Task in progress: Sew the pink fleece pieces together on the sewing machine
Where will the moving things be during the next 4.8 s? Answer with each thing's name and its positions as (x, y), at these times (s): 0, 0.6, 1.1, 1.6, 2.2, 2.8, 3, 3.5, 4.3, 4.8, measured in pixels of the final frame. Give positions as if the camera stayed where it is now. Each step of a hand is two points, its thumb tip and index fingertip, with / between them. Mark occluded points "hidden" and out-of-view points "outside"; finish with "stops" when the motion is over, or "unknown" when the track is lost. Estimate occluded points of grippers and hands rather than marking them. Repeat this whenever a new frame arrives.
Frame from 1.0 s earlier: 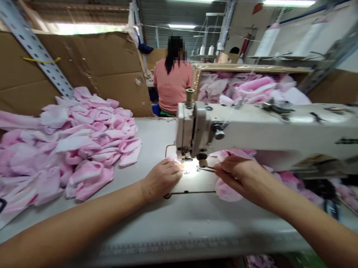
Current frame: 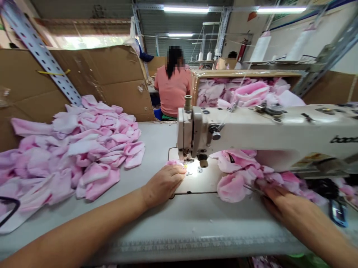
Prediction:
metal tweezers: (253, 189) (196, 180) (188, 174) (191, 181) (190, 179) (189, 179) (190, 179) (189, 178) (190, 181) (189, 177)
small gathered pink fleece piece: (175, 165) (179, 175) (173, 172) stops
left hand: (182, 180)/(188, 181) (177, 181)/(182, 179) (177, 177)/(179, 180) (177, 181)/(174, 183) (177, 182)/(174, 183) (178, 182)/(175, 184) (175, 185)/(178, 181) (178, 177)/(178, 183) (181, 176)/(181, 183) (180, 180)/(177, 184)
right hand: (267, 197)/(260, 191) (189, 182)/(195, 191) (185, 177)/(182, 177) (196, 184)/(192, 177) (195, 179)/(193, 177) (197, 180)/(196, 182) (195, 179)/(195, 181) (196, 179)/(192, 178) (198, 182)/(193, 180) (194, 180)/(190, 177)

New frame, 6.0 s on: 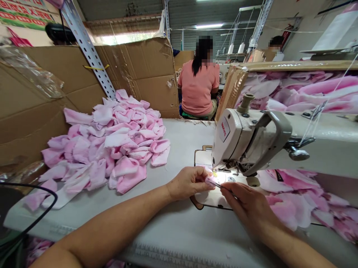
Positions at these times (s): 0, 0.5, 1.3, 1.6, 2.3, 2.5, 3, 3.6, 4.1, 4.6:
metal tweezers: (226, 191) (229, 187) (226, 190) (225, 186) (258, 223) (251, 219) (240, 212) (235, 211) (231, 217) (231, 220)
small gathered pink fleece piece: (208, 178) (209, 179) (208, 175) (211, 174) (214, 174) (214, 173) (214, 173) (213, 173) (211, 170) (212, 171)
left hand: (218, 188)/(209, 184) (218, 187)/(212, 185) (215, 183)/(207, 180) (212, 182)/(209, 181) (213, 188)/(211, 190) (210, 191)/(211, 191) (217, 187)/(213, 189) (216, 186)/(214, 188) (219, 188)/(213, 188) (219, 188)/(215, 189)
right hand: (225, 193)/(220, 192) (228, 190)/(221, 184) (221, 190)/(218, 192) (230, 191)/(224, 188) (236, 190)/(238, 199) (231, 188)/(234, 198) (225, 185)/(227, 202) (225, 190)/(225, 203) (219, 191)/(220, 200) (217, 193)/(218, 199)

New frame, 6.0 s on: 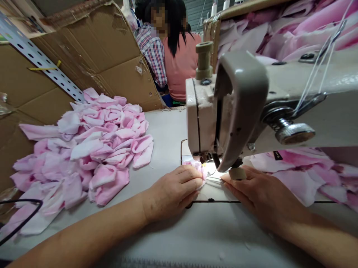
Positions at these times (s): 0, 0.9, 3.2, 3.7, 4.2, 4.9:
metal tweezers: (218, 180) (215, 181) hidden hidden (218, 164) (214, 180)
left hand: (199, 191)/(208, 188) (200, 192)/(209, 188) (196, 184)/(196, 191) (197, 183)/(197, 189) (199, 181)/(200, 185) (201, 179)/(200, 183)

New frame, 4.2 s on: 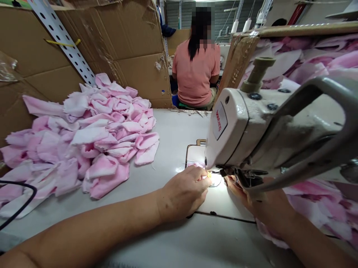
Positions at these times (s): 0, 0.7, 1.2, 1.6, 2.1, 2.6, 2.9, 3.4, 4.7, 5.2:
metal tweezers: (222, 175) (221, 191) (222, 191) (224, 183) (225, 185) (222, 181) (221, 180) (222, 178) (221, 185) (222, 182)
left hand: (205, 190)/(205, 194) (208, 188)/(206, 192) (204, 195)/(208, 194) (205, 196)/(205, 199) (205, 197)/(206, 195) (205, 196)/(206, 193) (206, 195)/(205, 194) (204, 192)/(202, 197) (201, 181)/(202, 184) (208, 186)/(208, 188)
right hand: (237, 187)/(231, 187) (234, 194)/(231, 200) (237, 192)/(235, 200) (235, 190)/(238, 199) (239, 193)/(234, 195) (239, 195)/(236, 198) (238, 193)/(239, 200) (238, 186)/(235, 188) (234, 191)/(237, 201) (239, 190)/(234, 195)

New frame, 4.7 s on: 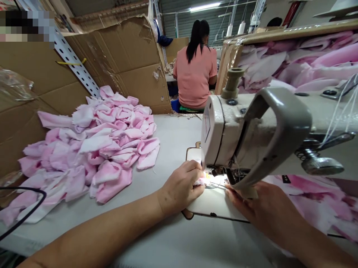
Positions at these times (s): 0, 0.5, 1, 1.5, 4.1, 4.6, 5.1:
metal tweezers: (220, 186) (222, 183) (222, 182) (222, 181) hidden (313, 208) hidden
small gathered pink fleece piece: (200, 179) (199, 167) (197, 169) (196, 167) (171, 139) stops
folded pink fleece piece: hidden hidden hidden hidden (136, 135) (181, 182) (175, 157)
left hand: (200, 183)/(201, 186) (207, 188)/(208, 190) (203, 194)/(210, 193) (203, 191)/(208, 191) (148, 140)/(147, 139) (178, 164)/(172, 168) (230, 237)/(227, 224)
right hand: (233, 192)/(237, 202) (238, 190)/(234, 196) (236, 192)/(233, 193) (236, 190)/(231, 189) unknown

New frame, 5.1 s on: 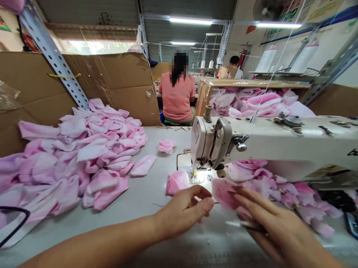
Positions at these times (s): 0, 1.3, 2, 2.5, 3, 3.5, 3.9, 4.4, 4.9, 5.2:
metal tweezers: hidden (194, 222) (201, 217) (201, 216) (200, 205) (205, 206) (203, 212) stops
folded pink fleece piece: (177, 182) (177, 182) (177, 182) (177, 182) (177, 182) (177, 182) (177, 182) (177, 182) (171, 160) (173, 164)
flat pink fleece piece: hidden (193, 205) (189, 199) (190, 192) (193, 188) (194, 192) (193, 193) (190, 195) (188, 192) (188, 193)
left hand: (214, 202)/(212, 201) (188, 209)/(196, 204) (183, 198)/(193, 199) (187, 198)/(189, 197) (188, 202)/(191, 201) (191, 200)/(193, 200) (190, 199)/(195, 197) (188, 202)/(194, 200) (172, 171)/(173, 165) (168, 164)/(169, 168)

